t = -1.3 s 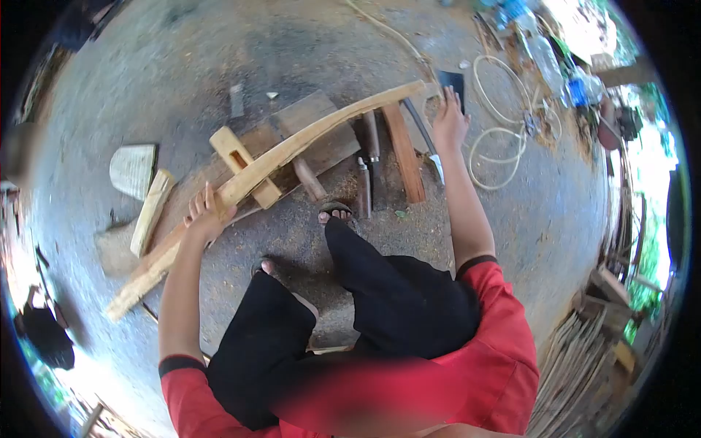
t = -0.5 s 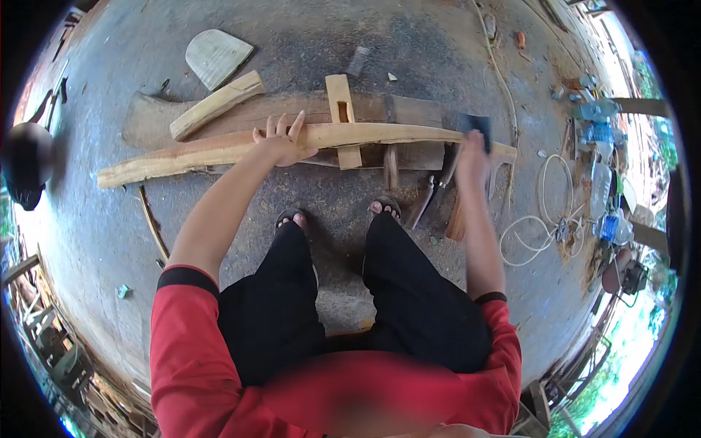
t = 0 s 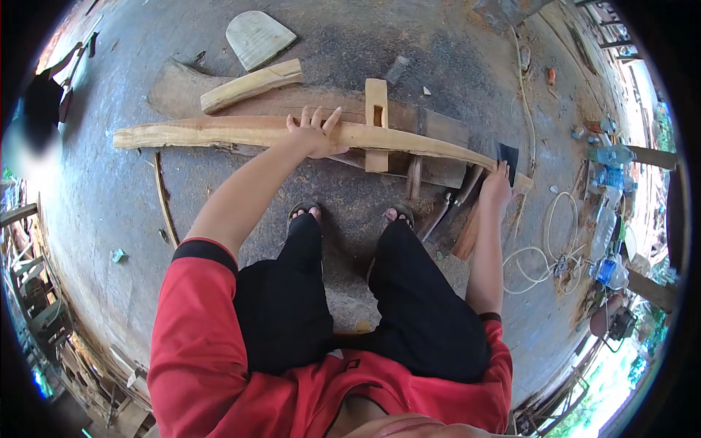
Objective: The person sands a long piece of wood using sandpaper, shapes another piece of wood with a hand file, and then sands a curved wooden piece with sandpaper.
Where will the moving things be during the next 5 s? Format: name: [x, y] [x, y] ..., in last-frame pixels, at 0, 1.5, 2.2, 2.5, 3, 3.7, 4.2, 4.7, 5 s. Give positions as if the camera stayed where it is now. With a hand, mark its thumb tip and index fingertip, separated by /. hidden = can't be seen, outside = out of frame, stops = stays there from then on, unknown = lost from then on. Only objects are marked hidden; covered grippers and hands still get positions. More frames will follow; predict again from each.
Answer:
long curved wooden piece: [326, 135] hidden [289, 127] hidden hidden hidden hidden hidden [304, 132]
dark sandpaper sheet: [507, 161] [314, 122] [236, 130] [223, 122] [189, 129] [184, 130] [249, 125] [314, 139] [197, 132]
left hand: [348, 149]/[338, 111] [301, 152]/[301, 131] [237, 145]/[236, 133] [233, 135]/[227, 128] [195, 138]/[190, 134] [191, 137]/[189, 134] [237, 149]/[239, 133] [301, 164]/[311, 140] [197, 148]/[194, 137]

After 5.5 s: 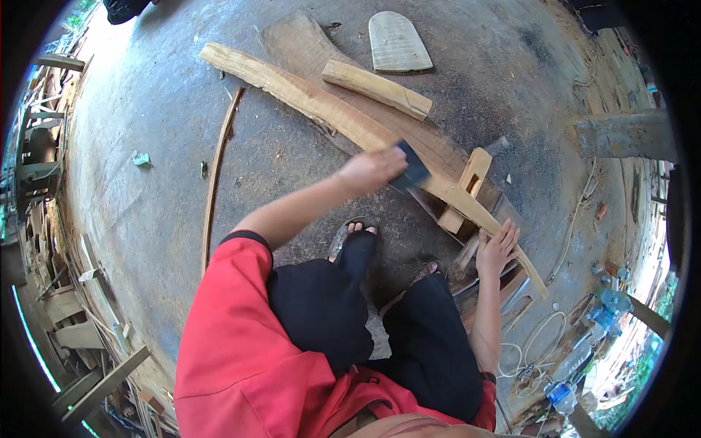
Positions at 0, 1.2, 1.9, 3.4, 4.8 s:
dark sandpaper sheet: [409, 166] [454, 192] [429, 172] [339, 114] [328, 112]
left hand: [384, 173]/[403, 162] [429, 197]/[449, 187] [410, 186]/[424, 168] [324, 134]/[334, 114] [307, 129]/[324, 113]

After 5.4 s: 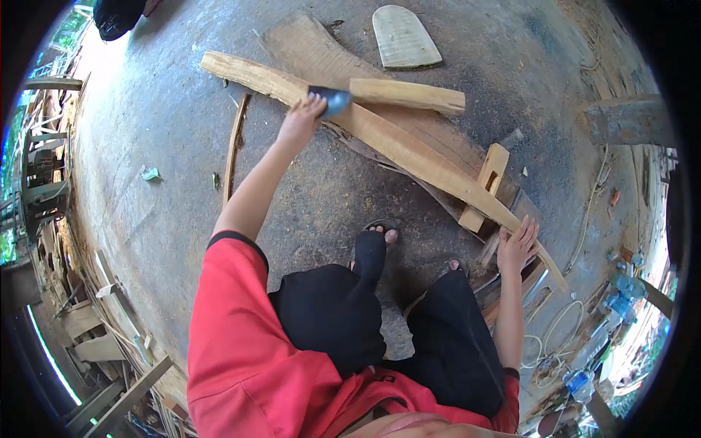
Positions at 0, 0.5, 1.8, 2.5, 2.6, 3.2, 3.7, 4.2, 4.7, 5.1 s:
dark sandpaper sheet: [330, 102] [299, 77] [358, 125] [291, 89] [318, 96] [329, 100] [290, 79] [308, 87] [418, 180] [334, 100]
left hand: [318, 117]/[323, 99] [296, 96]/[299, 80] [333, 141]/[353, 126] [284, 105]/[291, 92] [309, 112]/[318, 100] [322, 117]/[328, 102] [290, 97]/[293, 82] [300, 106]/[308, 90] [389, 188]/[414, 175] [331, 120]/[337, 104]

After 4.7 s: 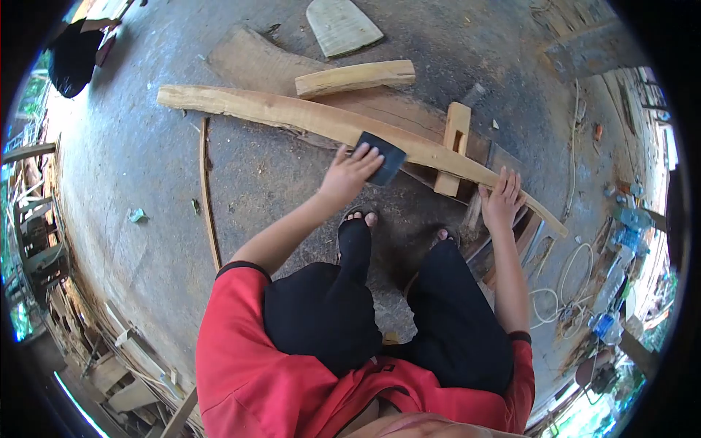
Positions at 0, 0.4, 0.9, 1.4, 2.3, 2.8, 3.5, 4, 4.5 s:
long curved wooden piece: [386, 140] [391, 141] [399, 143] [471, 171] [443, 159] [447, 157] [451, 158] [465, 167] [432, 148]
dark sandpaper sheet: [379, 158] [275, 103] [404, 150] [449, 189] [553, 209] [536, 195] [560, 236] [518, 256] [477, 248]
left hand: [352, 173]/[373, 154] [282, 122]/[285, 105] [405, 170]/[420, 154] [463, 215]/[465, 195] [397, 157]/[388, 114] [388, 152]/[378, 113] [386, 150]/[376, 115] [394, 169]/[404, 124] [332, 147]/[357, 114]

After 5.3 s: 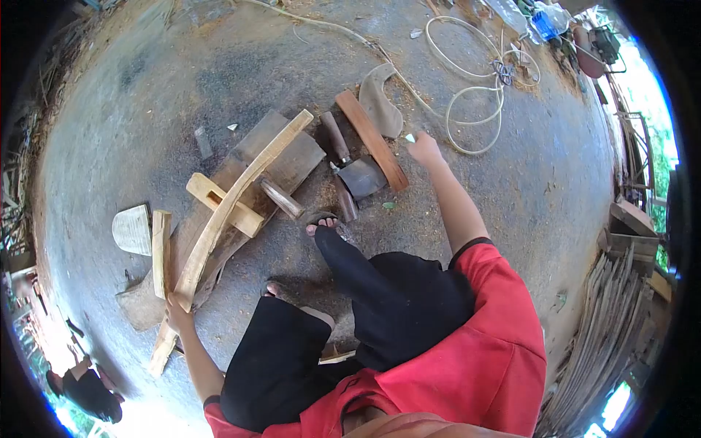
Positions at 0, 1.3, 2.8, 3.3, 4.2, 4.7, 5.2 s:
long curved wooden piece: [210, 233] [208, 243] [211, 240] [210, 242] [212, 242] [210, 245] [209, 248]
hand file with white handle: [407, 136] [293, 108] [295, 127] [298, 119] [285, 110] [287, 125] [282, 143]
left hand: [190, 315]/[169, 294] [284, 161]/[260, 168] [285, 162]/[260, 170] [280, 158]/[255, 165] [272, 152]/[251, 161] stops
right hand: [410, 145]/[414, 144] [338, 144]/[347, 148] [347, 162]/[353, 163] [331, 147]/[337, 149] [317, 131]/[319, 133] [363, 158]/[367, 159] [361, 160]/[367, 162]

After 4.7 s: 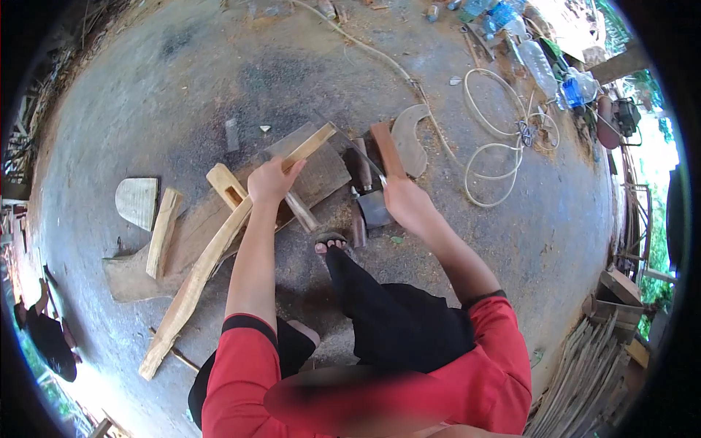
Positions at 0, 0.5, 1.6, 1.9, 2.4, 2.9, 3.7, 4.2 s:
hand file with white handle: [356, 149] [363, 159] [339, 135] [309, 111] [345, 142] [352, 148] [359, 157] [359, 159]
right hand: [391, 191]/[394, 194] [389, 193]/[394, 196] [377, 169]/[381, 172] [339, 139]/[340, 143] [378, 176]/[382, 179] [386, 180]/[393, 187] [393, 193]/[399, 197] [387, 196]/[394, 198]

